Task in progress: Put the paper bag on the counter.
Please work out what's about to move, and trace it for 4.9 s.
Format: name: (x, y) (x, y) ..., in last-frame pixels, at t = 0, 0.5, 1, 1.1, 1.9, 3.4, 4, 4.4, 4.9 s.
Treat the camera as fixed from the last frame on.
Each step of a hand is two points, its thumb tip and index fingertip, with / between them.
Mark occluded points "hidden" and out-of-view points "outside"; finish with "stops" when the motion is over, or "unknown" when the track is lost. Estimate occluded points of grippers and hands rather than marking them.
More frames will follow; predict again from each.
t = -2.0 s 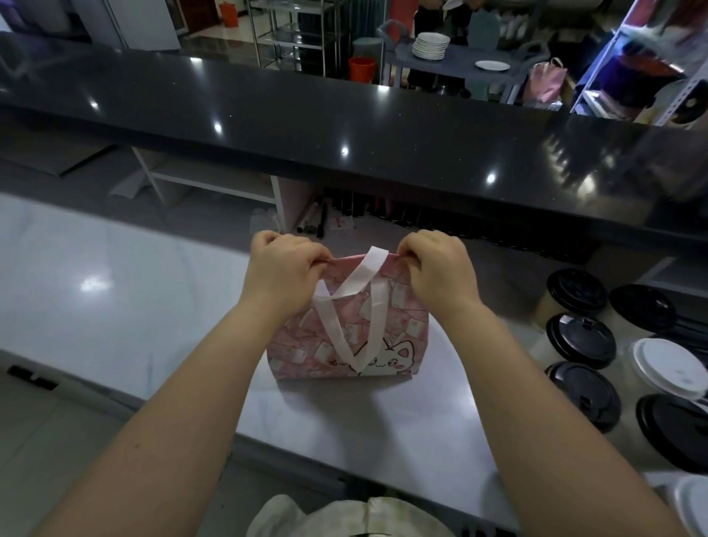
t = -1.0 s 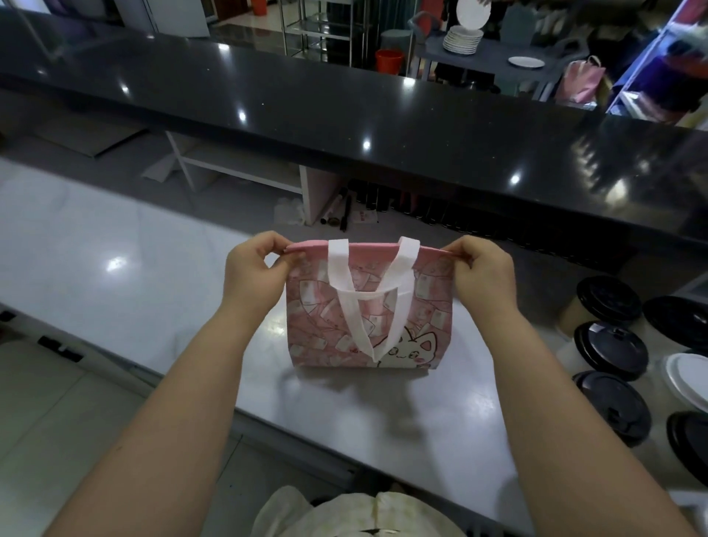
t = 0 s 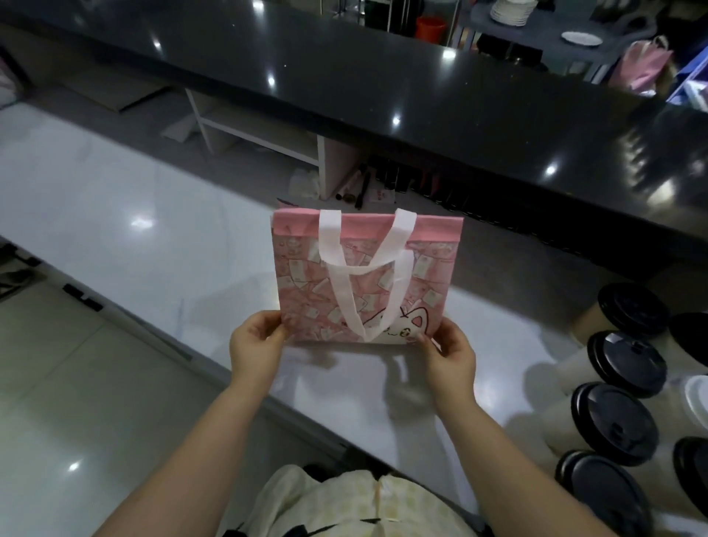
pink cat-print paper bag: (365, 279) (172, 202) outside outside outside outside outside outside outside
left hand: (293, 319)/(289, 316) (105, 280)/(89, 267) outside outside outside outside outside outside outside
right hand: (414, 334)/(423, 318) (273, 223)/(272, 209) outside outside outside outside outside outside outside

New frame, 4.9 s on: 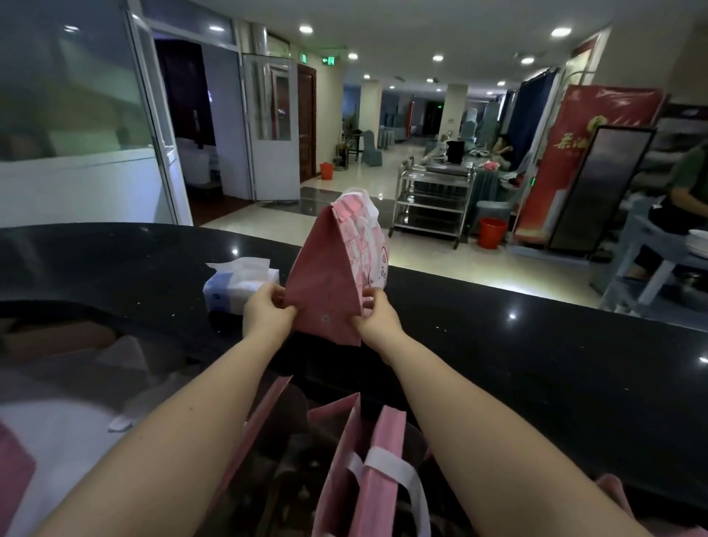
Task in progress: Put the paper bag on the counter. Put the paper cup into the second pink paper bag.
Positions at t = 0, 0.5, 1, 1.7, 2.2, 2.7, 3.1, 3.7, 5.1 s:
pink cat-print paper bag: (337, 271) (327, 271) (365, 301) (365, 301) (365, 301) (365, 301) (365, 301) hidden hidden
pink cat-print paper bag: (625, 500) (625, 500) (625, 500) (625, 500) (625, 500) outside outside outside hidden
left hand: (295, 306)/(291, 300) (307, 283)/(291, 268) (650, 386)/(632, 330) unknown
right hand: (346, 316)/(358, 296) (351, 327)/(365, 295) outside unknown

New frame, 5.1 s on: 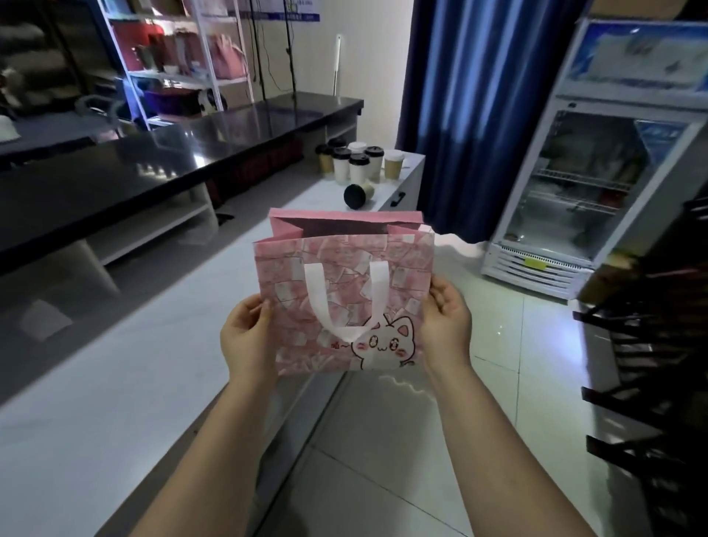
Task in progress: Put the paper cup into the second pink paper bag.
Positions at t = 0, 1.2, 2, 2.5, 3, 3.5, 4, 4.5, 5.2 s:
pink cat-print paper bag: (345, 295) (307, 169) (318, 166) (320, 164) (321, 167) (319, 165) (318, 161) (316, 165) (312, 163)
brown paper cup with black lid: (358, 195) (358, 195) (356, 202) (355, 175) (315, 118) (307, 179) (294, 194) hidden hidden
left hand: (269, 299)/(276, 296) (272, 188)/(272, 179) (311, 199)/(295, 188) (301, 166)/(279, 161) (311, 159)/(296, 146) (328, 170)/(294, 143) (327, 171)/(293, 143) (323, 175)/(293, 153) (317, 141)/(314, 140)
right hand: (422, 293)/(420, 276) (342, 171)/(339, 162) (352, 187)/(338, 178) (357, 173)/(353, 152) (330, 102)/(324, 92) (324, 173)/(303, 160) (307, 190)/(289, 175) (296, 196)/(284, 177) (331, 141)/(324, 138)

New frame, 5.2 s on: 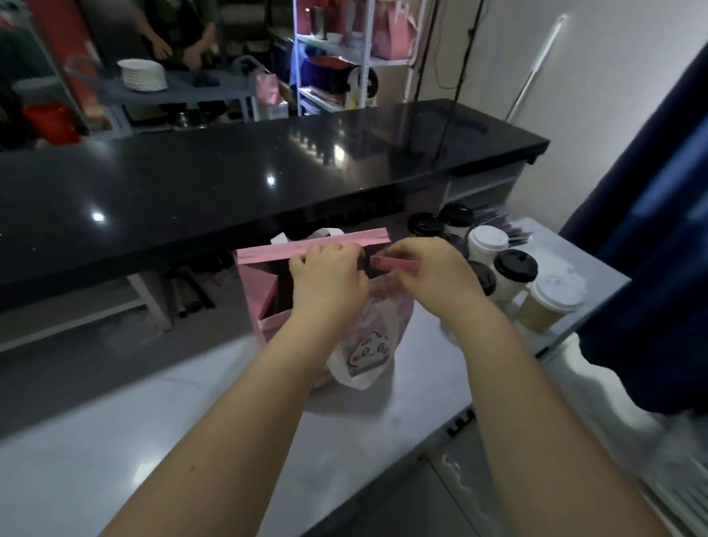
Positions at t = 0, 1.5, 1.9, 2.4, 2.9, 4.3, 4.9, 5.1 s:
pink cat-print paper bag: (326, 310) (371, 297) (371, 297) (361, 309) (341, 312) (339, 314) (347, 317) (350, 314)
white paper cup with black lid: (479, 282) (464, 278) (460, 221) (372, 224) (362, 247) (345, 306) hidden hidden
left hand: (358, 266)/(359, 254) (445, 265)/(438, 243) (410, 228)/(412, 204) (331, 275)/(336, 255) (338, 327)/(311, 236) (349, 340)/(309, 245) (349, 305)/(318, 248) (326, 275)/(314, 248)
right hand: (398, 270)/(387, 255) (463, 296)/(457, 255) (456, 233)/(454, 188) (365, 231)/(354, 177) (359, 275)/(348, 215) (348, 319)/(338, 271) (342, 316)/(334, 273) (358, 263)/(344, 242)

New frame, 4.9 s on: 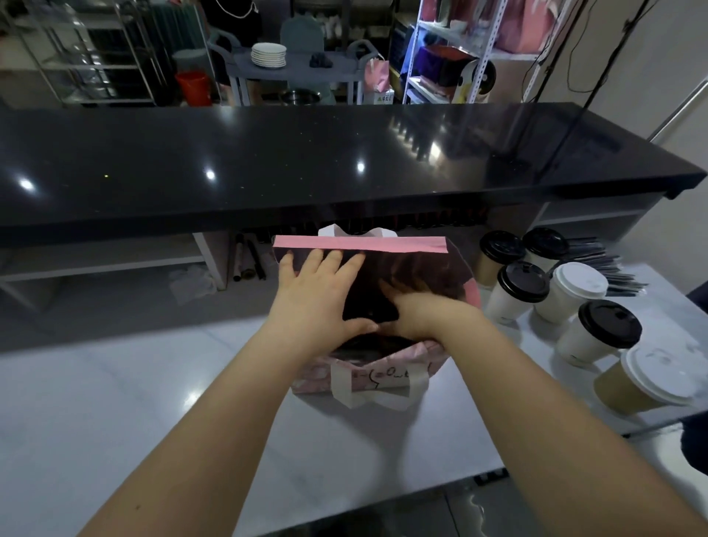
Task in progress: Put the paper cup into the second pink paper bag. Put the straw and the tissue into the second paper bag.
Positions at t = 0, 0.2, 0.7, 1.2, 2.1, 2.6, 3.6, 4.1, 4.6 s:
wrapped black straws: hidden hidden hidden hidden hidden hidden (619, 219) (544, 285) (451, 186)
left hand: (378, 316)/(361, 246) (359, 278)/(354, 246) (590, 342)/(567, 308) (664, 385)/(641, 355) (628, 265)/(616, 250) (596, 268)/(582, 253) (615, 241)/(604, 213) (533, 353)/(509, 308) (373, 308)/(342, 278)
right hand: (372, 323)/(377, 275) (399, 272)/(392, 245) (621, 353)/(601, 328) outside/(707, 372) (653, 271)/(640, 261) (594, 266)/(578, 263) (633, 230)/(643, 233) (570, 299)/(580, 306) (461, 224)/(476, 239)

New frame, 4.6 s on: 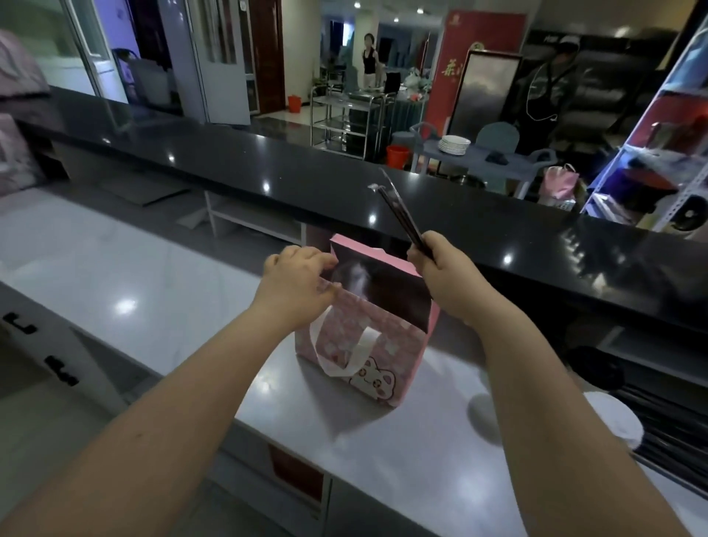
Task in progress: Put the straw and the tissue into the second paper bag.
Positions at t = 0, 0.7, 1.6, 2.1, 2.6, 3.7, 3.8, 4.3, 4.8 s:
wrapped black straws: (404, 217) (369, 286) hidden hidden hidden hidden hidden hidden hidden
left hand: (338, 281)/(334, 257) (346, 280)/(347, 235) (441, 365)/(458, 345) outside outside (690, 529)/(666, 483) (685, 527)/(660, 483) outside/(672, 502) outside/(698, 485)
right hand: (408, 247)/(413, 260) (384, 296)/(386, 288) (472, 399)/(476, 380) outside outside outside/(699, 526) outside outside outside

